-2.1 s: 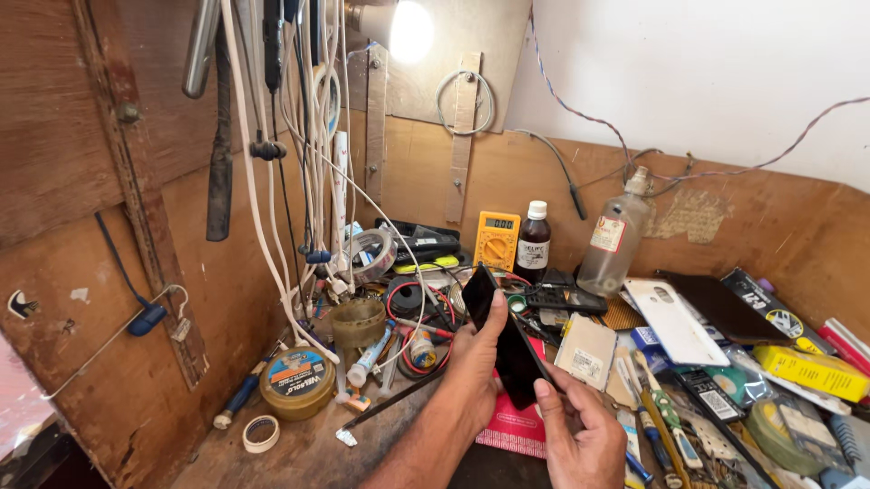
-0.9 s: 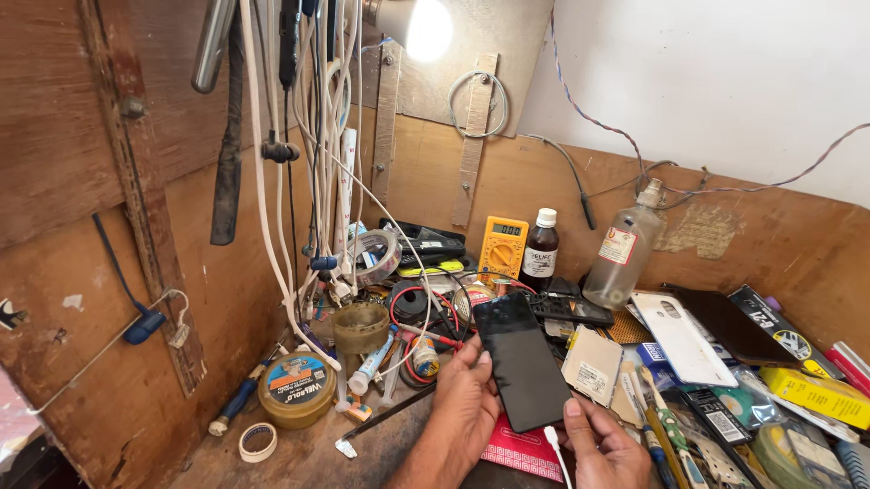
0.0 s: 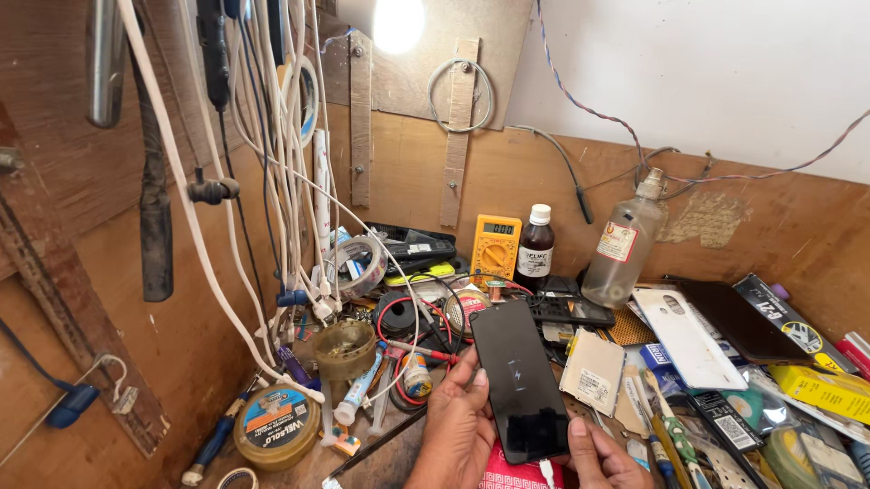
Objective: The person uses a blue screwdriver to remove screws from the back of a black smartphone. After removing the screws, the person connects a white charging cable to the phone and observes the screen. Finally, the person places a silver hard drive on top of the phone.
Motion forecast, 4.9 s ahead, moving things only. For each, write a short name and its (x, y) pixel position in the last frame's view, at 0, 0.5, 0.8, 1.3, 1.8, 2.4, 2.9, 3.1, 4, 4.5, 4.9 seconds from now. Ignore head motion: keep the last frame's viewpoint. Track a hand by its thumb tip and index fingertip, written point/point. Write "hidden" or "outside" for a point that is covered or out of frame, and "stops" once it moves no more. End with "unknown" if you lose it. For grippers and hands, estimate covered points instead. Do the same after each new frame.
white charging cable: (548, 475) (547, 479) (548, 481) (545, 482) (542, 485) outside outside outside outside stops

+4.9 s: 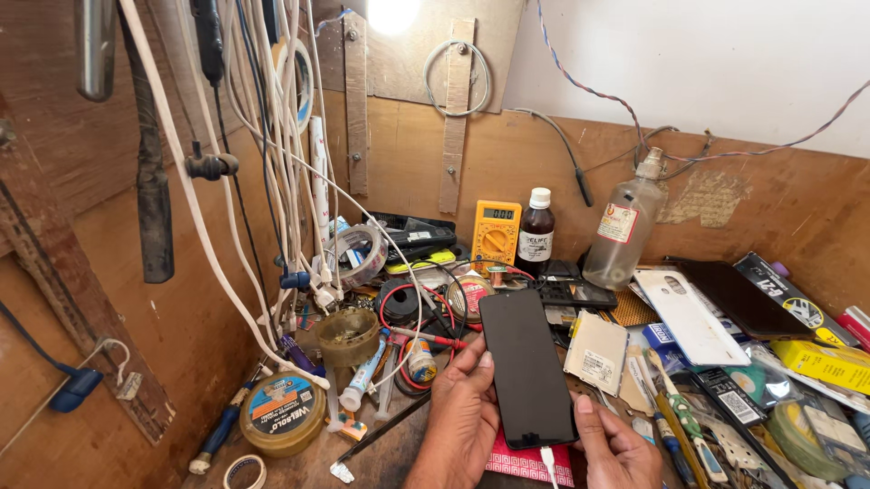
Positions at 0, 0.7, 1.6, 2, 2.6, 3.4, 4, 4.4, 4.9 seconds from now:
white charging cable: (551, 467) (548, 466) (542, 473) (537, 478) (560, 477) stops
right hand: (584, 403)/(577, 399) (585, 402)/(578, 397) (594, 401)/(574, 397) (596, 401)/(571, 398) stops

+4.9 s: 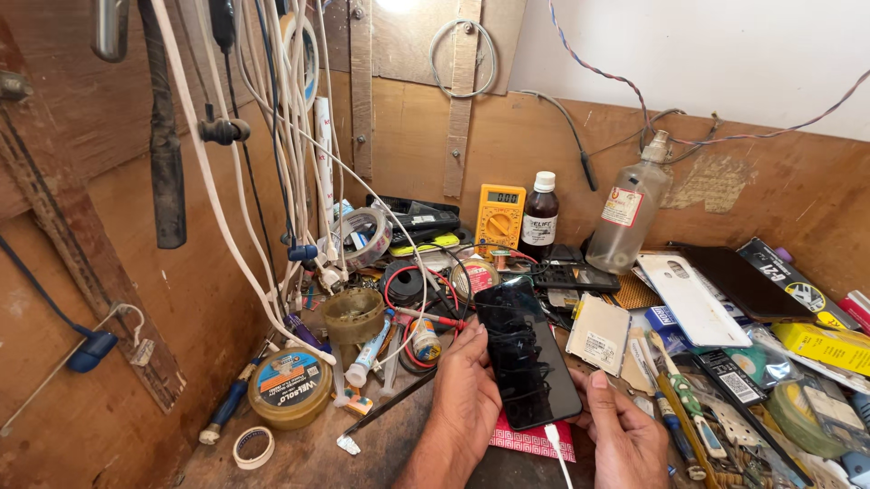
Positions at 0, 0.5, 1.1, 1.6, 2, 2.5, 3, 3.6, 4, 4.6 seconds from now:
left hand: (485, 326)/(499, 306) (484, 328)/(501, 308) (486, 326)/(503, 308) (490, 326)/(505, 307) (497, 340)/(500, 303) stops

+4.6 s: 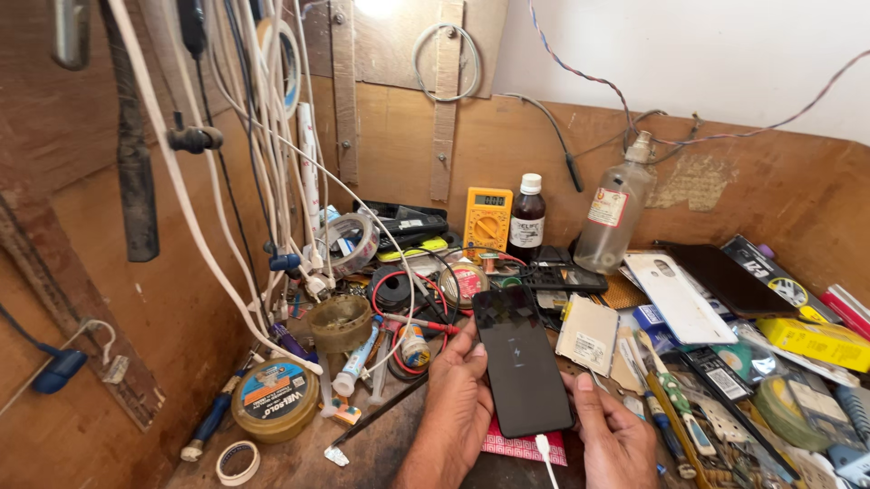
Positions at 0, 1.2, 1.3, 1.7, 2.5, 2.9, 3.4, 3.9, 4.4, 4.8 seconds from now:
black smartphone: (522, 361) (520, 359) (521, 358) (522, 360) (521, 358) (518, 356) (519, 355) (520, 351) (478, 351) (474, 359)
white charging cable: (546, 462) (548, 463) (548, 463) (549, 464) (546, 459) (543, 459) (544, 459) (547, 465) (504, 474) (494, 481)
left hand: (486, 343)/(488, 309) (484, 344)/(484, 312) (483, 344)/(483, 313) (484, 343)/(488, 311) (484, 343)/(488, 311) (480, 340)/(485, 309) (484, 340)/(485, 307) (484, 341)/(488, 305) (463, 325)/(479, 324) (469, 327)/(488, 322)
right hand: (584, 378)/(560, 380) (585, 379)/(562, 380) (583, 378)/(562, 379) (584, 378)/(561, 379) (582, 380)/(561, 379) (588, 378)/(562, 380) (587, 378)/(564, 381) (607, 371)/(565, 373) (542, 394)/(544, 382) (545, 413)/(541, 397)

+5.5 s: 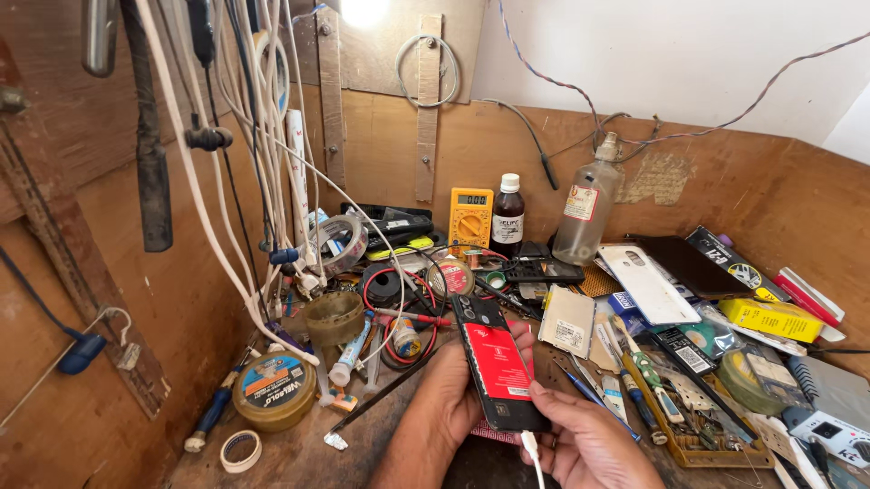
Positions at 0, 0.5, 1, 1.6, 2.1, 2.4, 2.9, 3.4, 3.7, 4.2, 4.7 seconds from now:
white charging cable: (536, 460) (525, 456) (501, 467) (513, 464) (513, 449) (510, 440) stops
flat silver hard drive: (567, 321) (567, 321) (567, 321) (567, 321) (567, 321) (567, 321) (567, 316) (565, 316) (573, 317) (568, 315) (546, 335)
left hand: (493, 329)/(515, 328) (455, 335)/(461, 331) (462, 348)/(465, 328) (456, 385)/(463, 339) (462, 366)/(464, 338) (465, 335)/(468, 312) (457, 339)/(469, 316) (457, 337)/(465, 317) (454, 338)/(462, 318) (480, 339)/(475, 292) (489, 364)/(493, 314)
right hand: (540, 388)/(520, 400) (544, 384)/(538, 387) (528, 393)/(536, 394) (541, 382)/(546, 381) (544, 371)/(545, 379) (578, 349)/(579, 354) (553, 312)/(597, 323) (547, 322)/(599, 316) (578, 312)/(594, 307) (586, 304)/(585, 311) (564, 329)/(565, 331)

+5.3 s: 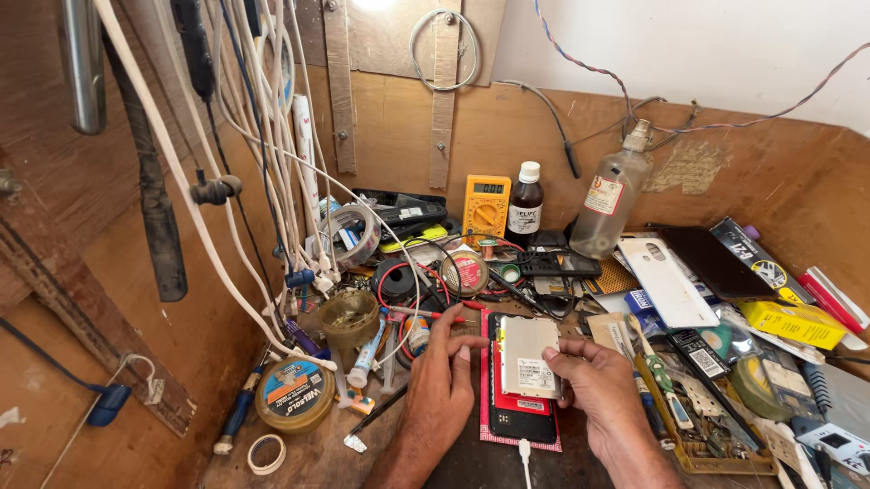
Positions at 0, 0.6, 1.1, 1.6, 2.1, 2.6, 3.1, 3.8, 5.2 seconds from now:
flat silver hard drive: (529, 356) (523, 366) (521, 368) (523, 368) (523, 370) stops
left hand: (465, 347)/(459, 303) (477, 358)/(476, 328) (486, 369)/(482, 334) (479, 365)/(483, 333) (468, 356)/(473, 328) (470, 356)/(473, 330) (513, 389)/(483, 337) (512, 389)/(485, 339) (517, 395)/(491, 316)
right hand: (546, 353)/(549, 350) (538, 363)/(541, 360) (542, 369)/(548, 364) (543, 368)/(548, 369) (543, 368)/(550, 369) (539, 368)/(547, 369) stops

